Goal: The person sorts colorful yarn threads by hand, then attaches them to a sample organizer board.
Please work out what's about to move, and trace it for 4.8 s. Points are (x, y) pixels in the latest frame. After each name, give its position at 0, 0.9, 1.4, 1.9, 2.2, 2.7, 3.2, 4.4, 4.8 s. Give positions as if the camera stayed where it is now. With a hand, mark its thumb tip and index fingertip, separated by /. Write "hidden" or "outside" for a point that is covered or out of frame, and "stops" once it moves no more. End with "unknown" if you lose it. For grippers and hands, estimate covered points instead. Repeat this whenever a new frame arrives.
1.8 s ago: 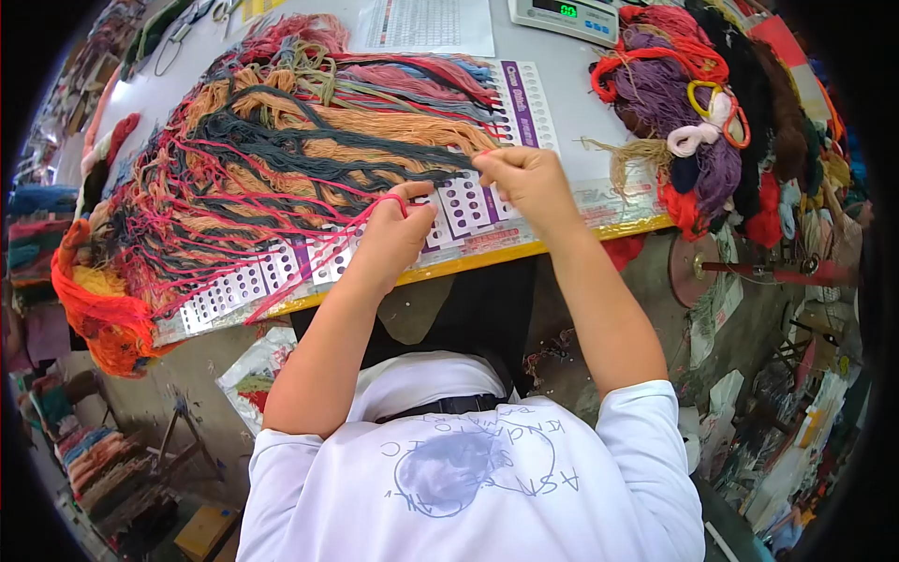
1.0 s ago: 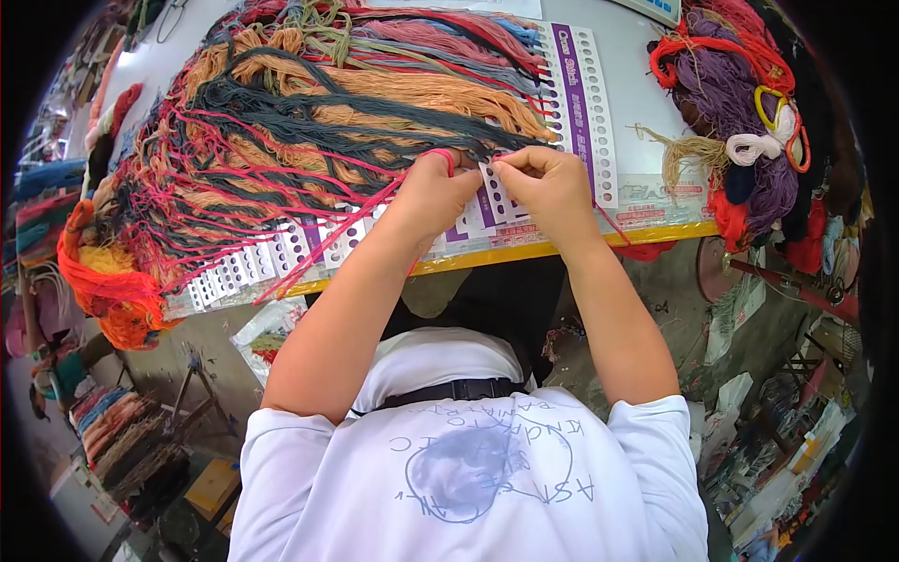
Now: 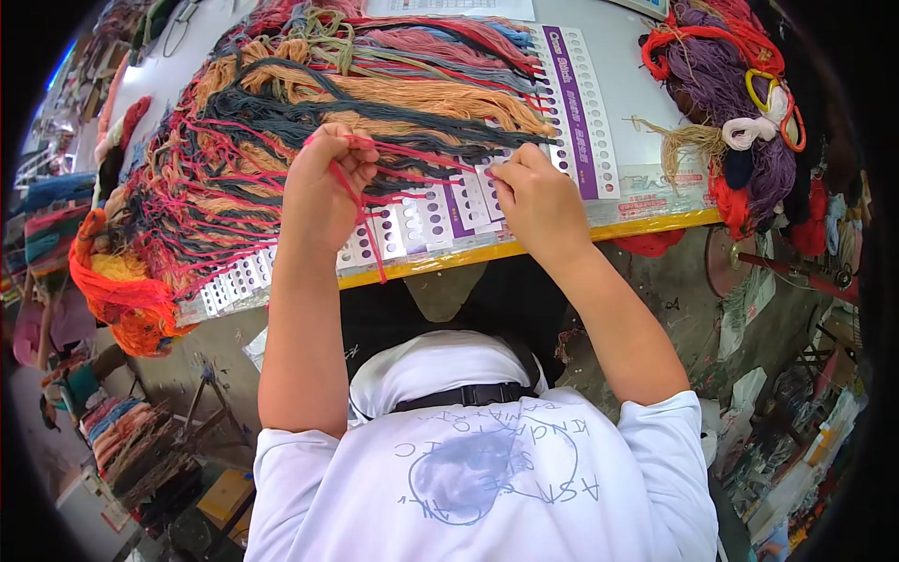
pink yarn strands: (348, 155) (384, 146) (191, 177) (398, 264) (407, 261) (498, 294) (232, 260) (452, 147) (385, 179)
left hand: (342, 137)/(345, 136) (434, 149)/(438, 130) (215, 173)/(188, 156) (380, 256)/(472, 182) (390, 257)/(486, 198) (149, 294)/(147, 294) (207, 199)/(235, 160) (466, 150)/(462, 146) (374, 123)/(379, 133)
right hand: (504, 186)/(502, 178) (508, 168)/(505, 144) (505, 151)/(507, 146) (423, 274)/(424, 269) (445, 278)/(445, 278) (779, 286)/(783, 308) (765, 180)/(761, 176) (528, 178)/(523, 164) (528, 176)/(528, 178)

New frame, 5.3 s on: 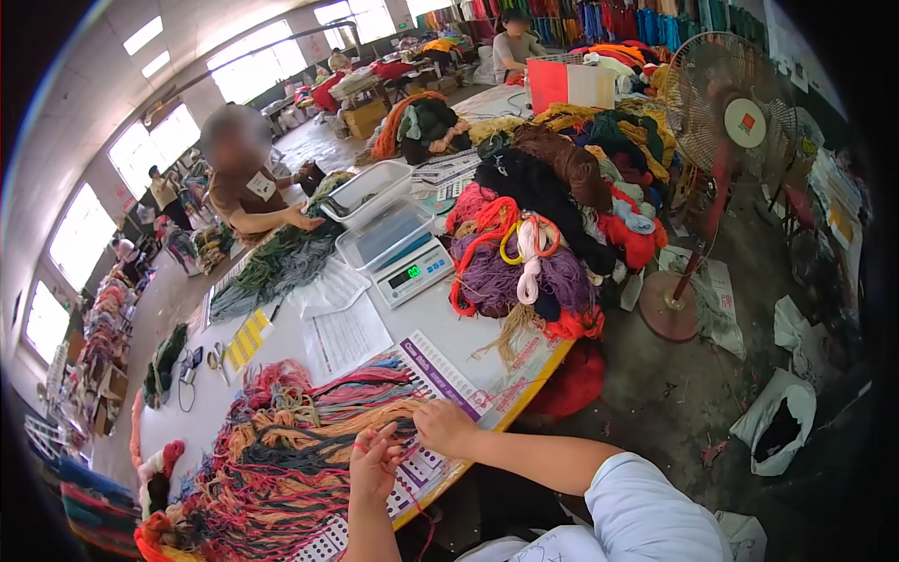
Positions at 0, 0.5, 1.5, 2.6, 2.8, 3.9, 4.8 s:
pink yarn strands: (391, 458) (376, 443) (290, 501) (398, 484) (408, 488) (365, 483) outside
left hand: (383, 439)/(374, 434) (390, 431)/(382, 433) (261, 464)/(261, 454) (366, 457)/(393, 443) (376, 458)/(406, 443) (368, 493)/(376, 463) outside
right hand: (421, 426)/(422, 420) (422, 428)/(420, 420) (421, 432)/(416, 415) (393, 485)/(393, 470) (402, 479)/(404, 475) (404, 477)/(396, 479) (772, 232)/(773, 239)

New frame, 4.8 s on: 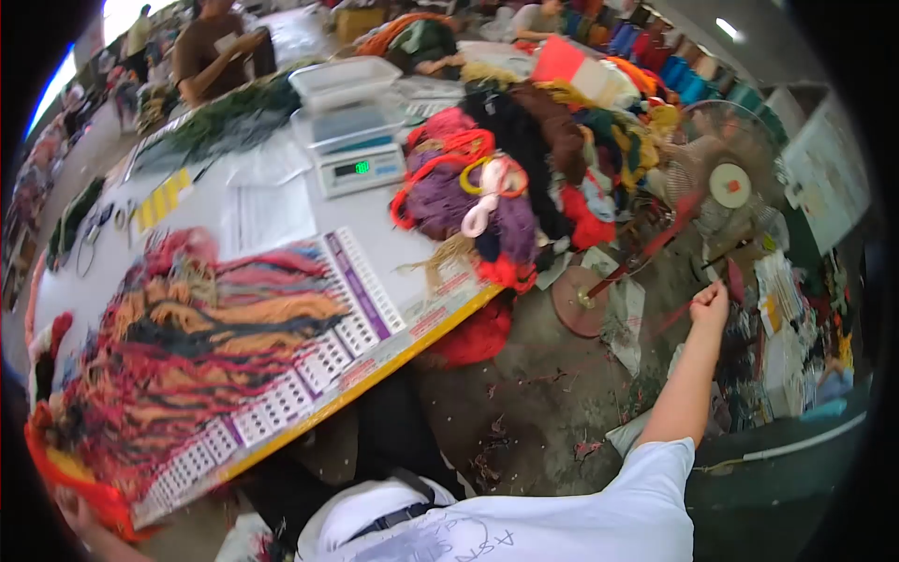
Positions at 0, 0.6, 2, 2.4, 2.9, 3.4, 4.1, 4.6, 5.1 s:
pink yarn strands: (73, 503) (323, 333) (325, 323) (267, 333) (238, 329) (363, 359) (361, 329) (360, 315) (369, 303)
left hand: (64, 482)/(62, 474) (336, 346)/(334, 338) (337, 325)/(332, 315) (206, 322)/(196, 334) (166, 326)/(165, 310) (349, 330)/(374, 317) (291, 328)/(301, 318) (352, 331)/(355, 327) (358, 317)/(360, 320)
right hand: (717, 277)/(716, 283) (343, 317)/(345, 319) (352, 315)/(355, 310) (357, 324)/(354, 313) (335, 327)/(329, 315) (365, 361)/(364, 363) (675, 245)/(671, 246) (368, 299)/(368, 300) (370, 315)/(367, 310)

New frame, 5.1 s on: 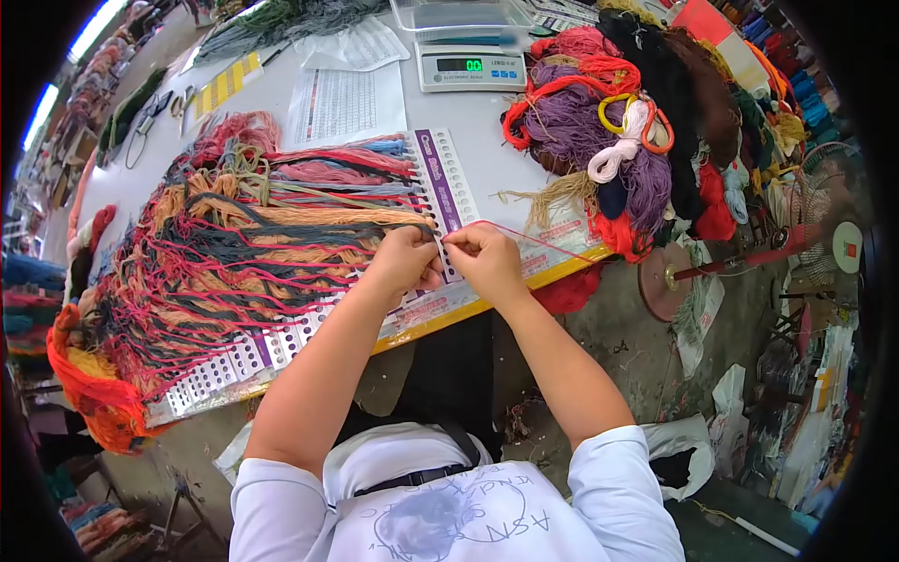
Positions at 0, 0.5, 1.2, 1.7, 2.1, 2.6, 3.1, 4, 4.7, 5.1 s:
pink yarn strands: (457, 232) (398, 241) (439, 229) (342, 229) (269, 208) hidden hidden hidden hidden hidden
left hand: (439, 245)/(440, 249) (366, 220)/(367, 222) (450, 237)/(439, 222) (255, 212)/(248, 206) (131, 203)/(134, 191) (228, 261)/(221, 239) (225, 260)/(222, 240) stops
right hand: (454, 246)/(452, 239) (453, 250)/(451, 240) (449, 230)/(455, 222) (449, 237)/(453, 229) (450, 235)/(452, 227) (489, 269)/(495, 253) (485, 265)/(488, 253) (767, 383)/(755, 357) (491, 315)/(515, 285) (440, 281)/(464, 245)

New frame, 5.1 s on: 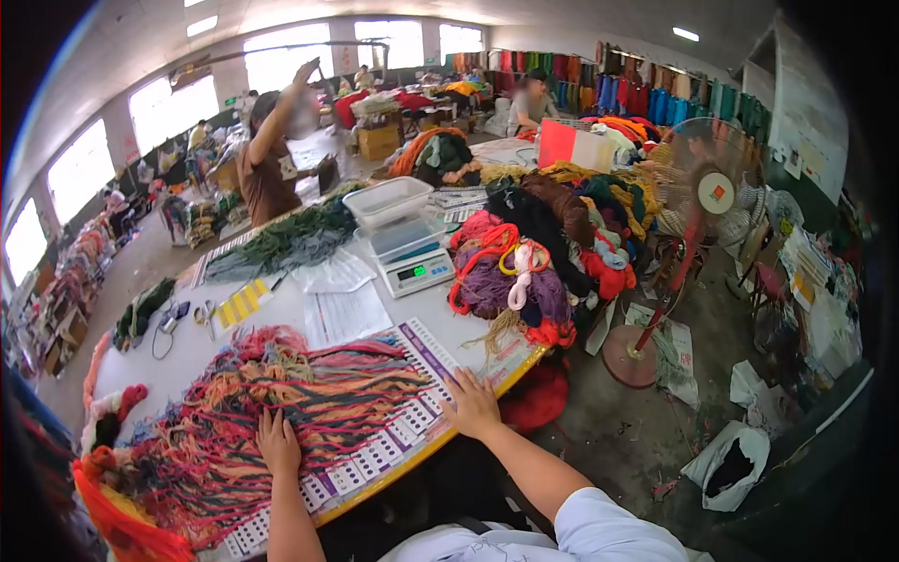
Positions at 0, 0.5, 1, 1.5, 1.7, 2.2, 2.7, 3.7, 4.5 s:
bright orange yarn skein: (118, 523) (118, 523) (118, 523) (118, 523) (118, 523) (118, 523) (110, 519) outside (368, 472)
left hand: (284, 421)/(280, 411) (284, 422)/(278, 410) (284, 425)/(278, 414) (272, 386)/(240, 342) (337, 393)/(293, 325) (229, 506)/(226, 497) (84, 486)/(74, 491) outside (368, 521)/(351, 498)
right hand: (444, 402)/(451, 376) (438, 404)/(453, 372) (443, 397)/(458, 370) (507, 343)/(522, 278) (509, 344)/(524, 266) (407, 430)/(389, 405) (402, 428)/(395, 404) (292, 560)/(271, 536) (374, 511)/(363, 482)

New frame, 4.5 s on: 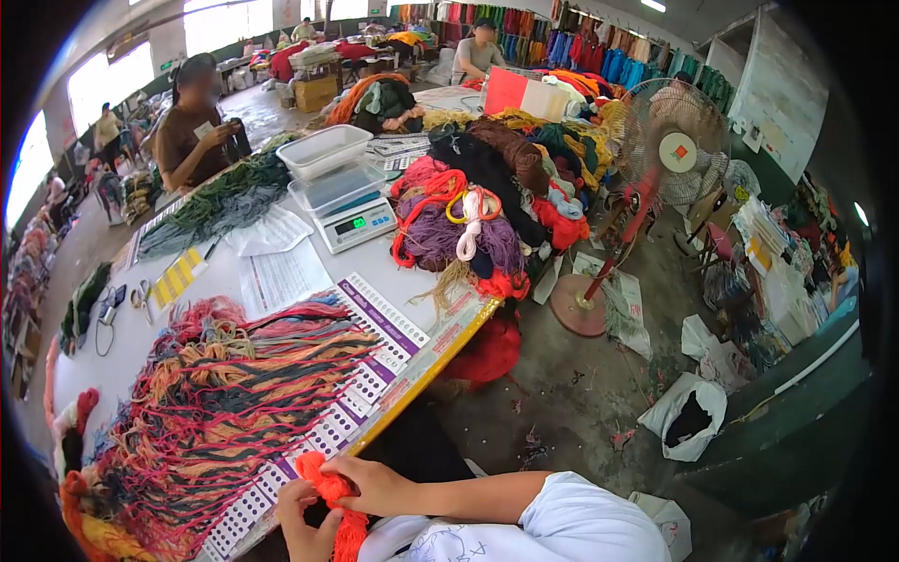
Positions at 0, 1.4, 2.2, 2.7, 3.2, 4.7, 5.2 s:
left hand: (337, 511)/(315, 489) (311, 501)/(307, 490) (308, 505)/(314, 494) (329, 528)/(346, 527) unknown
right hand: (342, 498)/(324, 469) (340, 506)/(333, 493) (349, 521)/(340, 510) (339, 484)/(332, 488) unknown

